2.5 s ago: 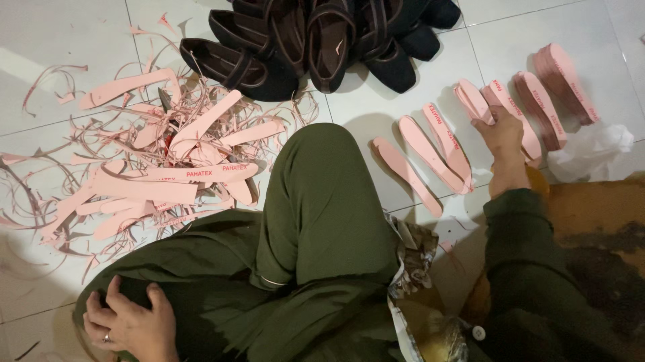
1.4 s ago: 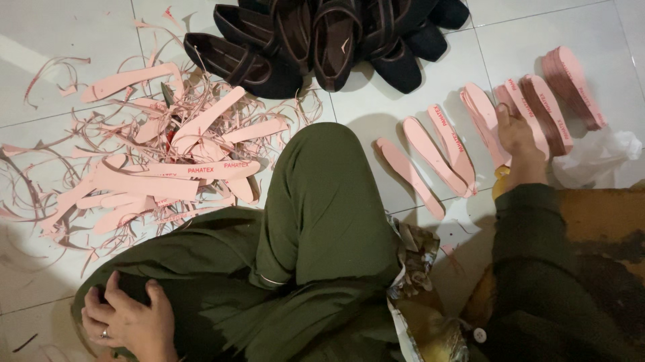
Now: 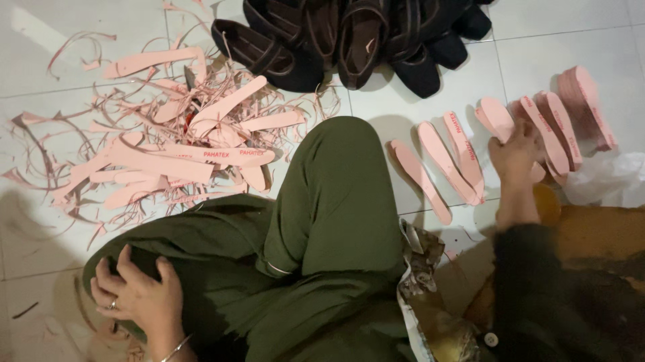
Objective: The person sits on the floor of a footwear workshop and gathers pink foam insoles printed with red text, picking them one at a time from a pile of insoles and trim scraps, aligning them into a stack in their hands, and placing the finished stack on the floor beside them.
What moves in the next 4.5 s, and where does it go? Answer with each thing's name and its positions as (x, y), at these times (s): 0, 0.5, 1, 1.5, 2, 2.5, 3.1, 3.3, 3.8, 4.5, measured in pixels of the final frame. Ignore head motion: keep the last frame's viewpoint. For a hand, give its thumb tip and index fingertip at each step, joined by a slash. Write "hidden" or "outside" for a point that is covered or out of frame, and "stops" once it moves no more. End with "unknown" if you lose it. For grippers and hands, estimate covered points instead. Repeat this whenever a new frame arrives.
pink insole with red text: (217, 155) (217, 155) (217, 155) (213, 141) (160, 132) (182, 168) (181, 153) (177, 162) (143, 160) (150, 171)
pink offcut strip with flared end: (163, 166) (163, 166) (163, 166) (153, 155) (147, 148) (140, 145) (143, 143) (143, 138) (167, 177) (187, 132)
plain pink insole: hidden hidden (199, 68) (199, 68) (202, 68) (183, 52) (161, 114) (162, 128) (103, 138) hidden
left hand: (162, 262)/(130, 255) (175, 255)/(136, 243) (211, 181)/(191, 153) (215, 163)/(209, 148) (190, 138)/(186, 132) (169, 151)/(170, 144) (181, 141)/(176, 134) (174, 138)/(174, 133) (177, 135)/(200, 145) (166, 139)/(206, 130)
right hand: (490, 133)/(520, 110) (454, 155)/(487, 114) (304, 104)/(291, 67) (258, 143)/(248, 137) (239, 78)/(236, 58) (229, 34)/(222, 16) (201, 74)/(192, 40) (196, 90)/(193, 77) (178, 152)/(152, 110) (198, 87)/(197, 69)

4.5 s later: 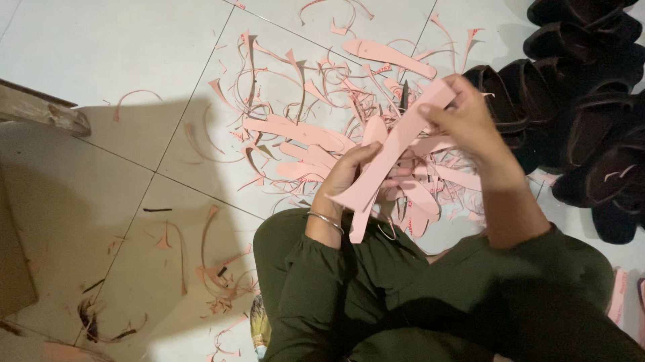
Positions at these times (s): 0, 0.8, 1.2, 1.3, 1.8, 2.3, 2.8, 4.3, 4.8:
pink insole with red text: (367, 176) (355, 159) (355, 161) (355, 161) (344, 158) (335, 159) (365, 165) (361, 143) (365, 148)
pink offcut strip with flared end: (393, 146) (406, 74) (428, 93) (435, 97) (462, 199) (411, 201) stops
pink foam insole: (389, 56) (389, 56) (389, 56) (389, 56) (389, 56) (389, 56) (389, 56) (384, 58) (382, 102)
left hand: (372, 141)/(403, 151) (339, 139)/(369, 112) (315, 122)/(372, 110) (315, 123)/(371, 110) (306, 124)/(344, 110) (298, 129)/(332, 114) (364, 145)/(350, 124) (390, 143)/(389, 122) (350, 124)/(374, 121)
right hand: (422, 110)/(429, 92) (452, 89)/(469, 83) (468, 77)/(483, 66) (473, 76)/(487, 65) (448, 135)/(441, 126) (437, 148)/(430, 130) (437, 152)/(435, 137) (413, 81)/(414, 60) (431, 118)/(425, 113)

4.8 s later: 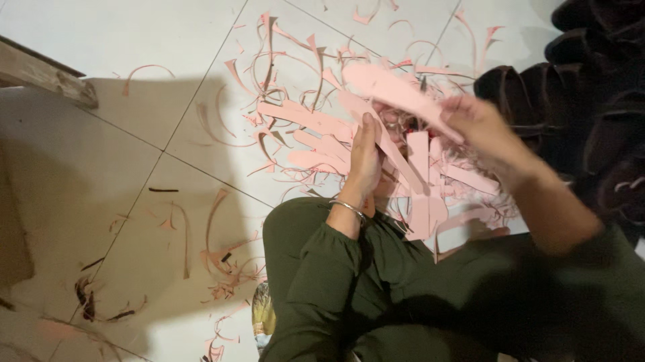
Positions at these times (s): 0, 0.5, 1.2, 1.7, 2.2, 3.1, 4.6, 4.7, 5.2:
pink insole with red text: (383, 141) (396, 152) (416, 152) (388, 151) (372, 170) hidden (388, 143) (387, 138) (393, 141)
pink foam insole: (401, 96) (424, 182) (422, 186) (464, 161) (364, 137) (440, 196) (425, 154) (417, 151) (416, 143)
left hand: (365, 117)/(388, 115) (388, 121)/(423, 126) (421, 157)/(437, 177) (376, 125)/(403, 117) (374, 135)/(355, 122) (436, 188)/(446, 169) (374, 126)/(406, 122) (378, 127)/(412, 127) (385, 126)/(412, 120)
right hand: (447, 116)/(441, 111) (468, 150)/(453, 150) (440, 145)/(441, 121) (523, 108)/(521, 99) (420, 153)/(414, 137) (460, 156)/(453, 131) (432, 146)/(416, 140) (421, 150)/(409, 146) (418, 146)/(424, 138)

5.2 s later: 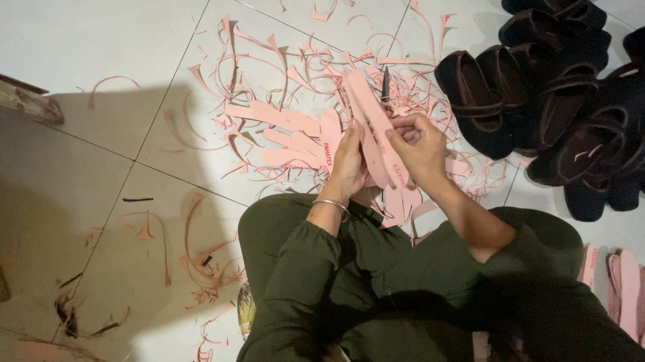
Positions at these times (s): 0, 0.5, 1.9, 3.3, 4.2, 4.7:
pink insole with red text: (363, 133) (355, 114) (219, 131) (354, 114) (322, 114) (338, 125)
pink foam insole: (381, 131) (365, 122) hidden hidden hidden hidden
pink foam insole: (292, 158) (292, 158) (309, 150) (397, 113) (357, 98) (372, 104)
pink insole with red text: (331, 139) (331, 139) (330, 139) (440, 109) (397, 102) (388, 103)
left hand: (353, 118)/(379, 110) (357, 122)/(375, 111) (232, 128)/(234, 119) (374, 145)/(368, 140) (348, 127)/(345, 125) (360, 132)/(361, 129)
right hand: (387, 135)/(392, 127) (369, 148)/(375, 123) (328, 160)/(322, 137) (422, 115)/(426, 93) (397, 130)/(392, 124) (380, 150)/(376, 137)

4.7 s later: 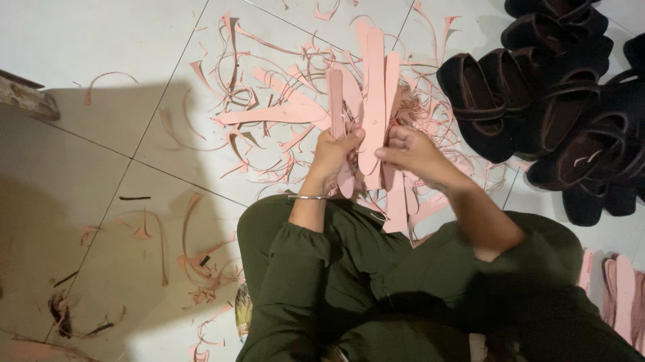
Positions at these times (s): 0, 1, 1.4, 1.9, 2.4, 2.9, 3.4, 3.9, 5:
pink insole with red text: (339, 126) (346, 117) (334, 109) (345, 119) (341, 101) (358, 132) (328, 129) (329, 127) hidden
pink foam insole: (374, 106) (373, 120) (369, 148) (369, 148) (369, 148) hidden hidden hidden hidden
pink insole with red text: (391, 106) (394, 141) (391, 103) (389, 101) (392, 96) (385, 91) (389, 100) stops
pink foam insole: hidden hidden hidden hidden (341, 126) (345, 145) (349, 122) (353, 120) (362, 170)
left hand: (361, 133)/(361, 130) (367, 141)/(365, 141) (337, 131)/(325, 111) (319, 126)/(320, 102) (317, 117)/(307, 108) (347, 140)/(336, 132) (343, 125)/(341, 119) (345, 129)/(344, 120) (380, 150)/(387, 154)
right hand: (380, 151)/(377, 138) (397, 152)/(390, 138) (419, 132)/(425, 125) (412, 137)/(415, 128) (420, 126)/(425, 117) (406, 134)/(410, 115) (409, 126)/(392, 115) (410, 130)/(392, 120) (386, 143)/(384, 136)

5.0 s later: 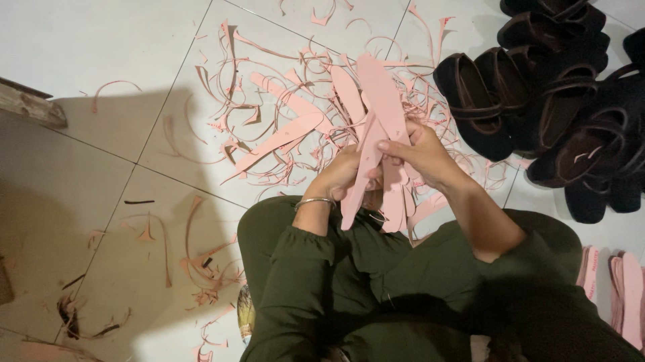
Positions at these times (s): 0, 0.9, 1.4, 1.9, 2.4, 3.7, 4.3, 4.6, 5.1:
pink insole with red text: hidden (321, 117) (320, 110) (287, 141) stops
pink insole with red text: (385, 106) (372, 118) (400, 94) (424, 99) (337, 120) (376, 139) (364, 131) (349, 113) (358, 108)
pink foam insole: (361, 171) (352, 116) (396, 109) (426, 92) (342, 126) (353, 118) (336, 112) (325, 105) (325, 98)
left hand: (378, 150)/(385, 154) (361, 128)/(359, 127) (350, 125)/(349, 125) (389, 148)/(356, 97) (321, 109)/(344, 99) (344, 125)/(373, 128) (341, 122)/(364, 122) (340, 121)/(359, 123) (333, 120)/(358, 120)
right hand: (384, 144)/(382, 137) (383, 139)/(373, 136) (396, 124)/(394, 128) (407, 113)/(401, 112) (386, 126)/(386, 125) (379, 139)/(380, 127) (374, 138)/(369, 132) (360, 168)/(362, 132) (381, 143)/(375, 125)

